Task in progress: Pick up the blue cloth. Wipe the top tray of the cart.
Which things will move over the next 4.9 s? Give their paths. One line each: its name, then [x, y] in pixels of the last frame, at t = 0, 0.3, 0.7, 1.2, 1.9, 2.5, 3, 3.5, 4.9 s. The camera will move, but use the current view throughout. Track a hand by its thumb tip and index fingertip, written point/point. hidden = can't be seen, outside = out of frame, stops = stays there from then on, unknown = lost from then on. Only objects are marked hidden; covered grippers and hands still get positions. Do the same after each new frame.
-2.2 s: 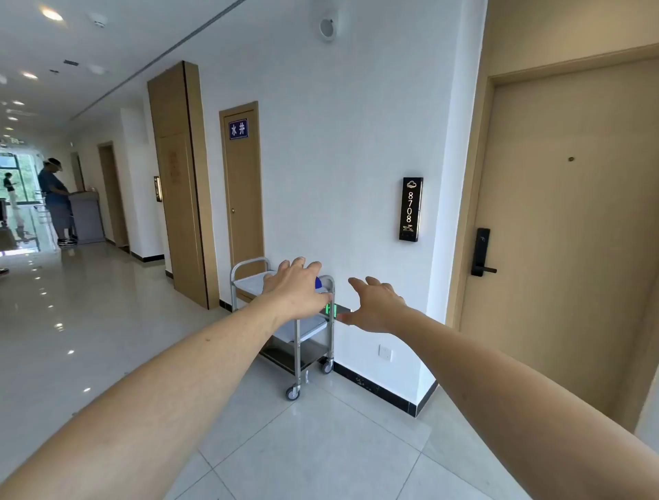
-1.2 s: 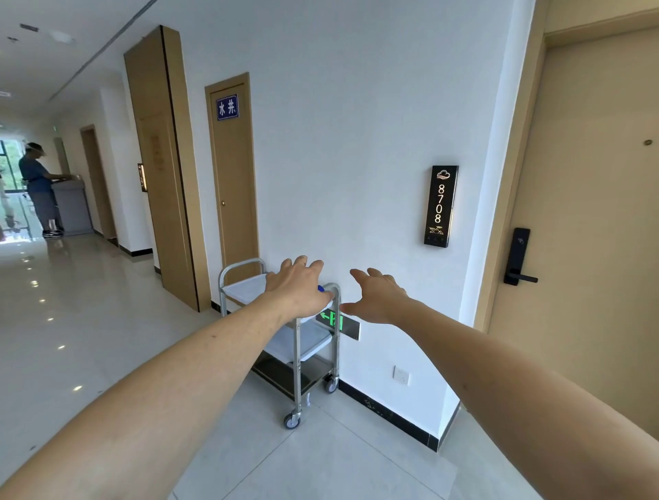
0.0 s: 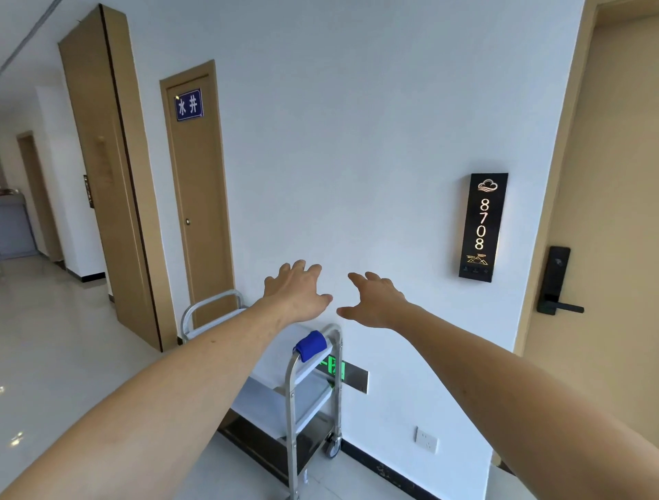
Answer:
blue cloth: [310, 345] [310, 345] [310, 345] [310, 345] [310, 345] [310, 345] [314, 340] [310, 341] [277, 365]
left hand: [329, 293]/[316, 266] [316, 283]/[306, 261] [331, 265]/[321, 249] [337, 253]/[326, 241] [294, 267]/[290, 257] [291, 304]/[291, 298] [293, 333]/[293, 327] [292, 334]/[296, 328] [268, 340]/[272, 339]
right hand: [338, 308]/[351, 274] [324, 300]/[336, 272] [337, 277]/[345, 256] [342, 262]/[347, 247] [298, 272]/[308, 262] [296, 321]/[309, 319] [293, 347]/[311, 331] [301, 350]/[310, 333] [261, 359]/[276, 357]

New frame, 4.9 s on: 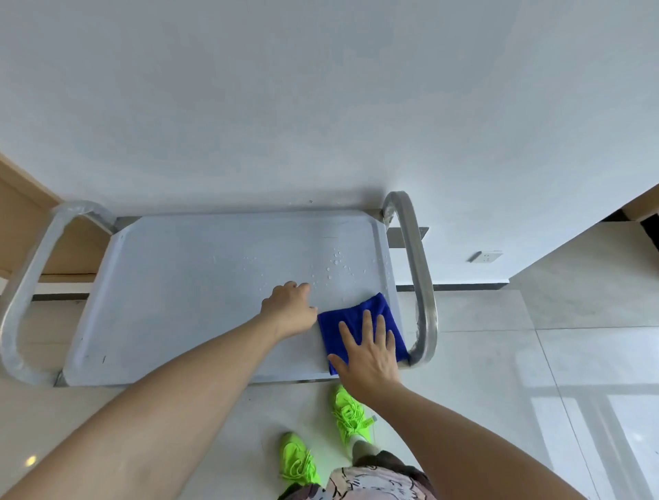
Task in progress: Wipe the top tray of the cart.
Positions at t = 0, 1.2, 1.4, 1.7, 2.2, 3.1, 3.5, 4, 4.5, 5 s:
blue cloth: [361, 333] [363, 324] [363, 305] [358, 268] [346, 235] [344, 302] [323, 355] [295, 357] [292, 315] [289, 246]
left hand: [313, 304]/[305, 289] [311, 329]/[311, 272] [310, 329]/[312, 272] [307, 327]/[311, 272] [304, 324]/[309, 272] [304, 319]/[298, 295] [289, 309]/[297, 292] [276, 307]/[282, 284] [239, 292]/[240, 265] [248, 269]/[245, 251]
right hand: [332, 350]/[345, 319] [341, 320]/[358, 292] [337, 297]/[359, 276] [332, 263]/[351, 242] [323, 230]/[340, 212] [317, 300]/[336, 276] [295, 351]/[318, 324] [260, 357]/[285, 327] [256, 310]/[283, 283] [256, 241]/[282, 222]

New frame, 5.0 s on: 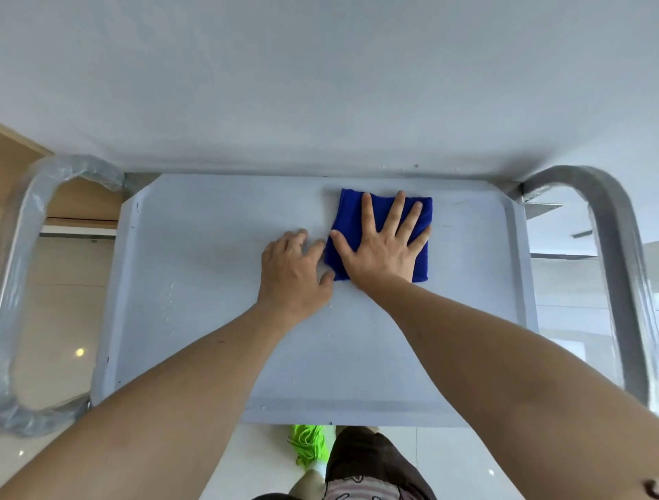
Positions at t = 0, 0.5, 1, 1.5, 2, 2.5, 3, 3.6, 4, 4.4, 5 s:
blue cloth: [380, 235] [370, 208] [357, 252] [326, 360] [269, 412] [257, 386] [271, 270] [270, 209] [250, 226] [195, 297] [152, 415]
left hand: [326, 272]/[318, 240] [292, 272]/[305, 234] [290, 278]/[308, 241] [290, 276]/[305, 235] [291, 276]/[303, 235] [218, 266]/[215, 228] [203, 261]/[212, 226] [194, 263]/[193, 232] [159, 306]/[156, 274] [128, 322]/[139, 273] [152, 318]/[148, 288]
right hand: [336, 229]/[372, 197] [327, 198]/[367, 171] [317, 244]/[352, 216] [285, 350]/[325, 315] [224, 416]/[265, 376] [209, 380]/[251, 337] [228, 263]/[265, 228] [226, 203]/[263, 172] [204, 222]/[239, 190] [153, 297]/[170, 259] [93, 427]/[128, 369]

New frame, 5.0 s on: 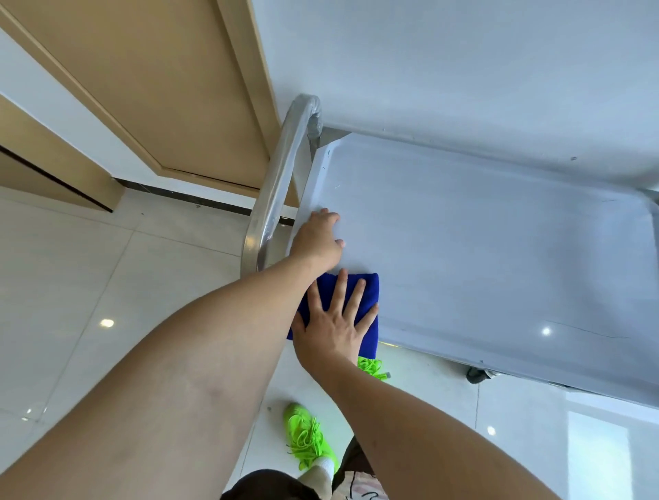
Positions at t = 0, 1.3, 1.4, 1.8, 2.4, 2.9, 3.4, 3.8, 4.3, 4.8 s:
blue cloth: [336, 313] [357, 169] [362, 169] [425, 183] [567, 209] [637, 236] [636, 275] [599, 286] [512, 257] [406, 237]
left hand: [340, 237]/[336, 215] [350, 227]/[340, 216] [352, 224]/[343, 212] [396, 226]/[388, 208] [526, 251]/[516, 232] [542, 271]/[522, 251] [548, 263]/[520, 252] [530, 266]/[525, 240] [433, 253]/[426, 230] [344, 296]/[343, 277]
right hand: [297, 307]/[314, 275] [328, 158]/[346, 137] [333, 160]/[349, 139] [398, 171]/[416, 150] [540, 194]/[559, 173] [611, 217]/[630, 199] [607, 254]/[634, 238] [569, 268]/[595, 248] [483, 245]/[504, 223] [374, 230]/[396, 205]

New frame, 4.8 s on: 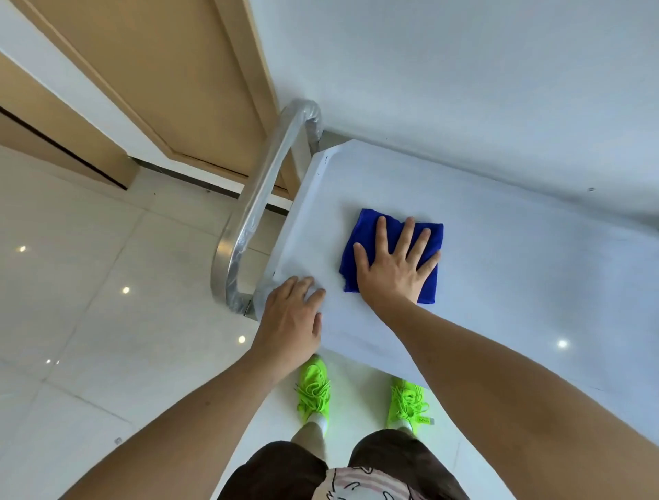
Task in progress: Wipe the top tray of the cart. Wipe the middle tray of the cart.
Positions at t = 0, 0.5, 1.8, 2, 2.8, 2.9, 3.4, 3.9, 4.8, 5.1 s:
blue cloth: [392, 256] [312, 262] [538, 387] [612, 418] [590, 445] [553, 427] [389, 366] [293, 344] [337, 346] [340, 330]
left hand: [319, 312]/[322, 291] [282, 324]/[278, 326] [464, 387]/[474, 371] [517, 415]/[520, 394] [508, 439]/[517, 431] [471, 434]/[479, 425] [262, 442]/[270, 423] [227, 469]/[233, 454] [287, 363]/[290, 348] [307, 305]/[308, 292]
right hand: [360, 245]/[387, 221] [278, 257]/[304, 228] [504, 377]/[524, 340] [576, 399]/[604, 367] [546, 421]/[592, 414] [509, 410]/[551, 398] [348, 366]/[373, 339] [267, 353]/[270, 337] [310, 353]/[322, 328] [313, 336]/[321, 309]

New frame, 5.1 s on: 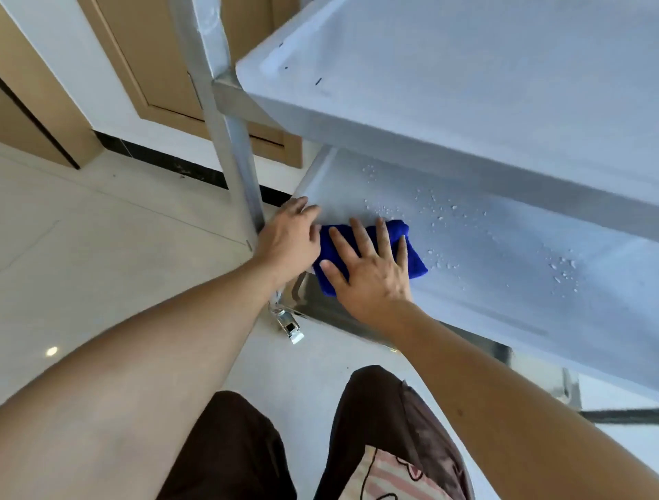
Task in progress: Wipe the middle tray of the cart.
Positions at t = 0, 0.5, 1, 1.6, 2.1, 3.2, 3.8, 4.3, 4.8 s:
blue cloth: [368, 256] [343, 262] [347, 237] [355, 161] [359, 136] [373, 272] [427, 268] [433, 206] [436, 160]
left hand: [314, 223]/[314, 209] [313, 210]/[310, 220] [323, 202]/[316, 199] [329, 209]/[320, 186] [318, 210]/[312, 205] [330, 209]/[312, 209] [388, 225]/[381, 221] [392, 225]/[378, 224] [393, 225]/[381, 212]
right hand: [324, 258]/[335, 228] [330, 256]/[348, 251] [323, 226]/[328, 201] [330, 155]/[343, 139] [339, 129]/[350, 120] [348, 267]/[366, 237] [398, 251]/[424, 229] [401, 194]/[426, 177] [410, 150]/[431, 137]

